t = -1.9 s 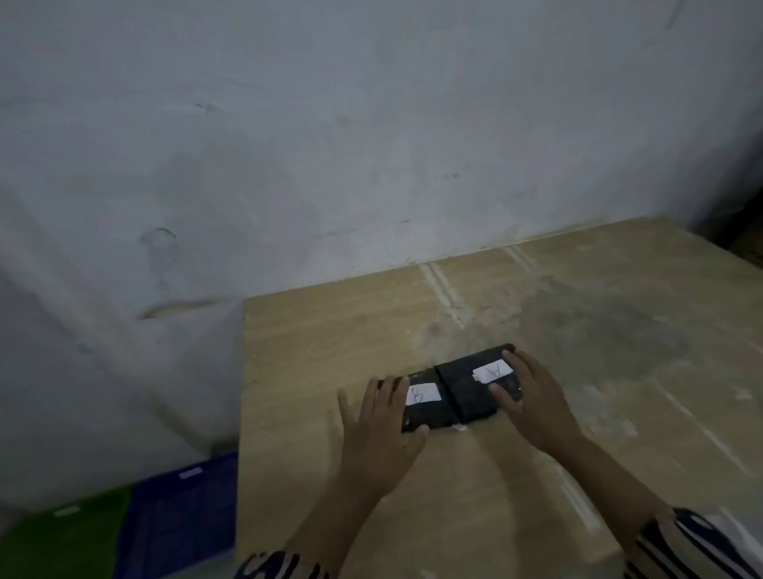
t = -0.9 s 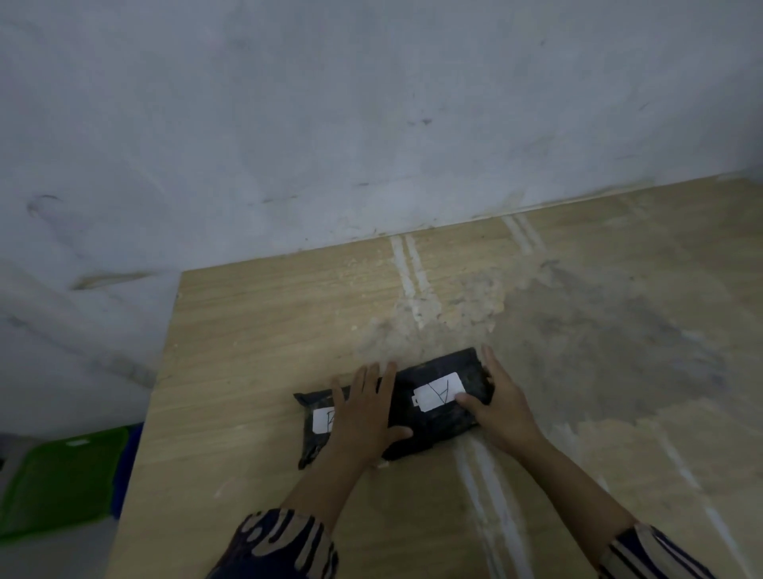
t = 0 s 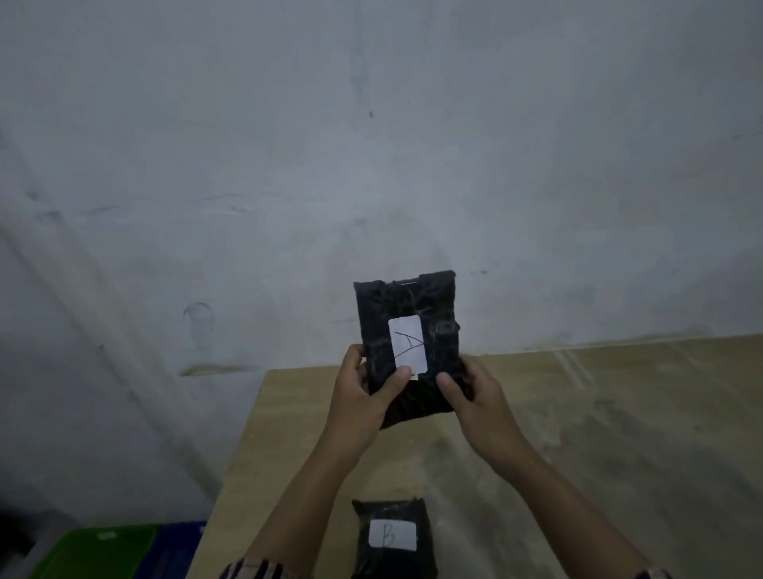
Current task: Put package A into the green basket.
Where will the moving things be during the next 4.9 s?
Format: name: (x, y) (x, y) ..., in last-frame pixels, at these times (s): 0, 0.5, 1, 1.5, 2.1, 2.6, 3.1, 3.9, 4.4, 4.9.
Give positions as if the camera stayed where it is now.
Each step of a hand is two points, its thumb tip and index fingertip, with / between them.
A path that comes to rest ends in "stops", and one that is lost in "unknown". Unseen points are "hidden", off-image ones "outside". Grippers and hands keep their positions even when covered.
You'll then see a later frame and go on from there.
black package labeled A: (408, 347) (411, 369) (384, 365) (300, 394) (147, 504) (14, 529) outside outside (72, 563) (82, 565)
left hand: (409, 367)/(392, 346) (383, 362)/(377, 333) (346, 365)/(340, 354) (234, 388)/(215, 342) (72, 517)/(80, 456) outside outside outside (28, 572)/(43, 548) (47, 571)/(53, 557)
right hand: (435, 371)/(430, 349) (449, 348)/(436, 330) (435, 354)/(437, 319) (358, 386)/(366, 329) (206, 494)/(226, 429) (52, 525)/(79, 464) outside (14, 538)/(41, 508) (87, 561)/(104, 538) (90, 568)/(102, 560)

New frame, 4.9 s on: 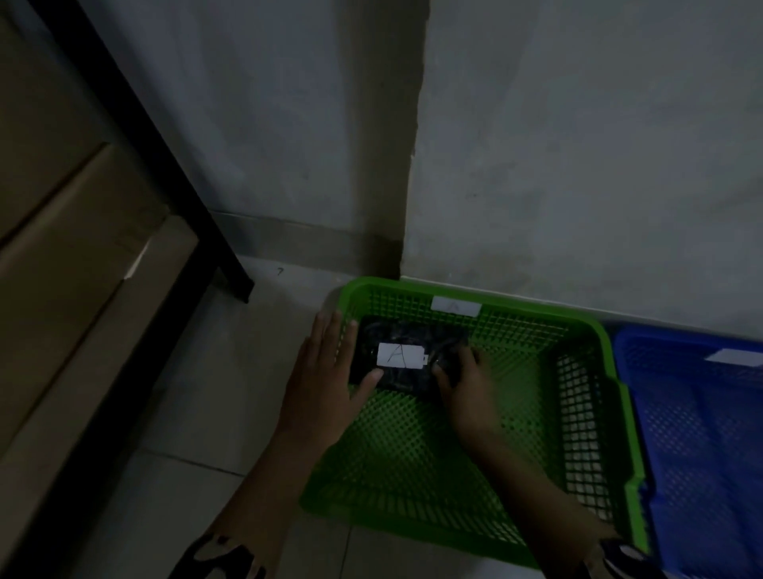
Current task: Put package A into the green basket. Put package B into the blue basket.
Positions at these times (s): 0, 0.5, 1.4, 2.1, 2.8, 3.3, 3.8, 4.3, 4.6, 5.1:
left hand: (380, 359)/(350, 325) (404, 375)/(368, 318) unknown
right hand: (434, 368)/(446, 356) (446, 369)/(464, 333) unknown

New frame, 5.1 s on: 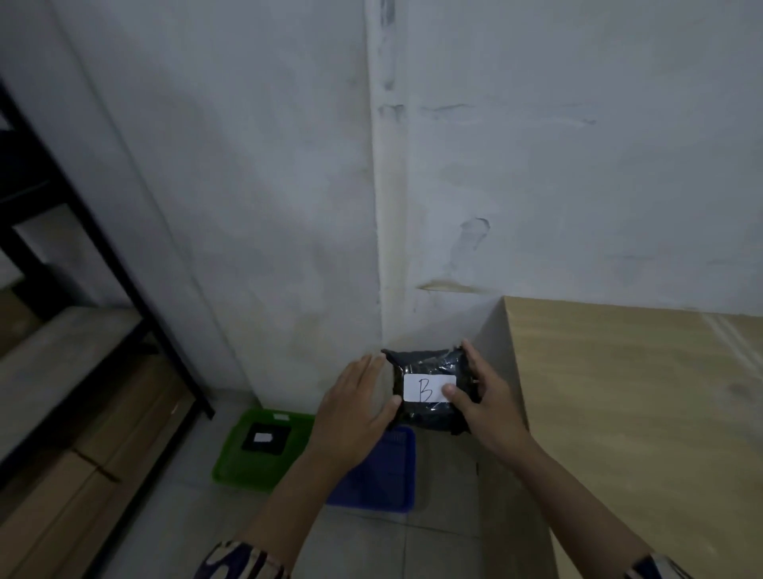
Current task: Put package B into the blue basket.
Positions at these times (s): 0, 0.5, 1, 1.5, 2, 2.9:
small black package labeled B: (429, 389) (334, 342) (325, 374) (339, 430) (344, 448) (344, 449)
left hand: (396, 389)/(379, 346) (307, 344)/(300, 313) (298, 374)/(298, 351) (325, 426)/(323, 408) (326, 444)/(326, 427) (330, 441)/(328, 427)
right hand: (444, 386)/(461, 336) (343, 340)/(360, 306) (330, 374)/(348, 352) (344, 428)/(355, 411) (347, 446)/(358, 432) (340, 445)/(353, 435)

